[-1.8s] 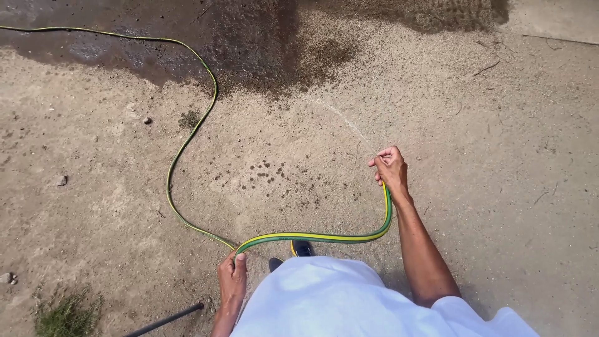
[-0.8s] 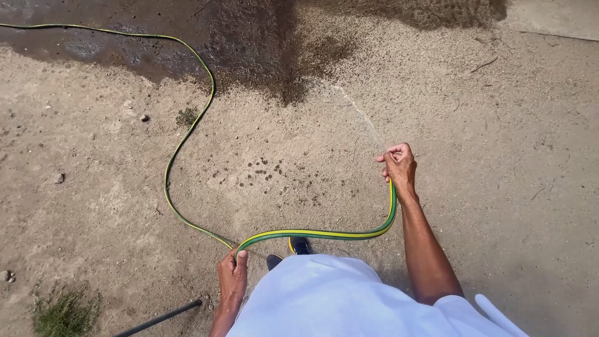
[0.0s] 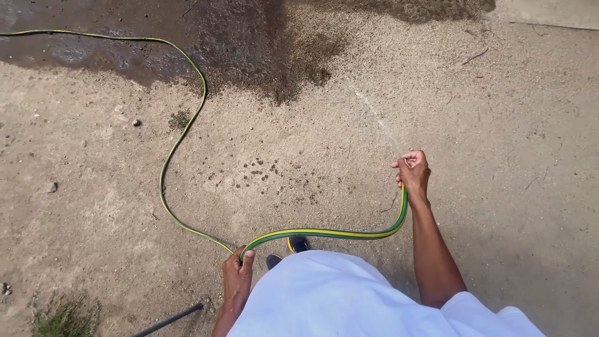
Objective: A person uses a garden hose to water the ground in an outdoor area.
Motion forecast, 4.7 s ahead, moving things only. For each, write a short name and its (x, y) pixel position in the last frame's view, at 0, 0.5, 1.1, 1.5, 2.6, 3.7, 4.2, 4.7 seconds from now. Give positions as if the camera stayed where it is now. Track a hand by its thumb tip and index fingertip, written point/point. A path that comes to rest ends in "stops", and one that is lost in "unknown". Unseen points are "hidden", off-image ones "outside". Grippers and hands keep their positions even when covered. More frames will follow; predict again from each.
green and yellow garden hose: (323, 233) (310, 239) (323, 251) (319, 242) (409, 234) (380, 242) (389, 229) (399, 224)
left hand: (249, 252)/(256, 257) (238, 260)/(246, 265) (246, 264)/(248, 275) (244, 266)/(253, 261) (349, 247)/(346, 257) (306, 264)/(304, 275) (319, 256)/(317, 266) (326, 247)/(310, 237)
right hand: (400, 161)/(404, 157) (382, 159)/(386, 156) (402, 179)/(405, 176) (386, 167)/(391, 163) (465, 166)/(468, 163) (445, 164)/(448, 161) (459, 150)/(462, 146) (483, 153)/(486, 149)

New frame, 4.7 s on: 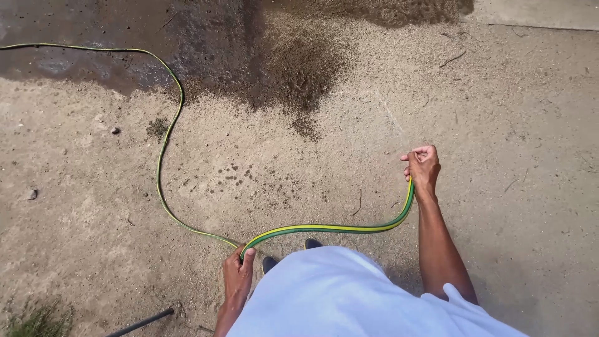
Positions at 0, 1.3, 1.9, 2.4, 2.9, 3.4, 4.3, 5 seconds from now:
green and yellow garden hose: (328, 228) (333, 233) (344, 234) (336, 237) (332, 236) (317, 243) (330, 237) (315, 244)
left hand: (250, 251)/(246, 242) (255, 256)/(259, 255) (256, 252)/(260, 249) (254, 245)/(255, 238) (249, 249)/(257, 249) (239, 257)/(247, 260) (247, 258)/(254, 262) (239, 261)/(249, 263)
right hand: (412, 156)/(415, 152) (415, 164)/(417, 161) (443, 147)/(446, 143) (428, 160)/(431, 156) (424, 150)/(428, 148) (396, 161)/(399, 158) (416, 144)/(419, 141) (379, 164)/(380, 160)

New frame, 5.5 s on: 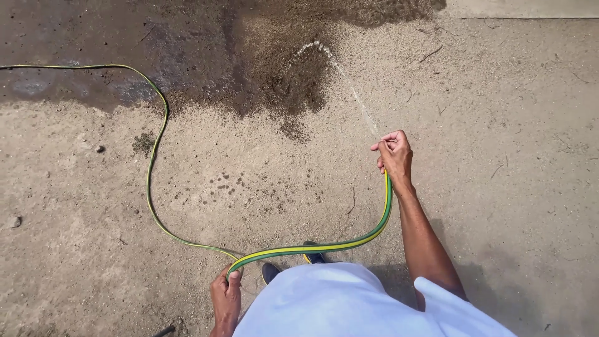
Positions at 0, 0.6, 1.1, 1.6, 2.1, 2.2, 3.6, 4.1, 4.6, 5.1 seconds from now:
green and yellow garden hose: (314, 249) (304, 258) (359, 218) (391, 182) (385, 129) (387, 117) (493, 130) (525, 125) (566, 114) (584, 122)
left hand: (234, 271)/(245, 270) (227, 275)/(236, 270) (287, 234)/(290, 237) (321, 192)/(320, 206) (325, 141)/(326, 151) (328, 128)/(328, 144) (470, 184)/(440, 191) (507, 176)/(473, 185) (566, 160)/(548, 173) (594, 168)/(574, 181)
right hand: (380, 143)/(384, 140) (365, 156)/(369, 153) (417, 117)/(419, 113) (444, 93)/(447, 89) (427, 52)/(429, 49) (417, 44)/(418, 41) (471, 36)/(471, 31) (508, 33)/(507, 28) (526, 39)/(525, 36) (533, 45)/(532, 41)

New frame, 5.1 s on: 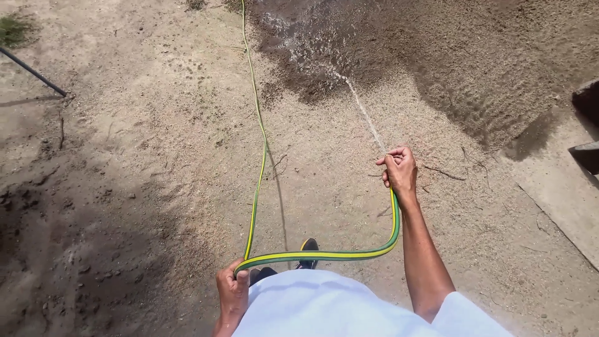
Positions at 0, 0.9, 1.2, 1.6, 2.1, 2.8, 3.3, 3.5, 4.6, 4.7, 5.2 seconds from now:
green and yellow garden hose: (321, 256) (288, 296) (278, 304) (296, 326) outside outside outside outside outside stops
left hand: (244, 273)/(249, 284) (202, 317)/(202, 324) (194, 330)/outside outside/(220, 327) outside outside outside outside outside outside outside/(219, 333)
right hand: (389, 157)/(392, 154) (376, 202)/(379, 198) (364, 196)/(368, 192) (381, 225)/(385, 221) (427, 302)/(433, 299) (387, 298)/(393, 295) (365, 311)/(372, 309) (372, 330)/(379, 329) outside outside outside

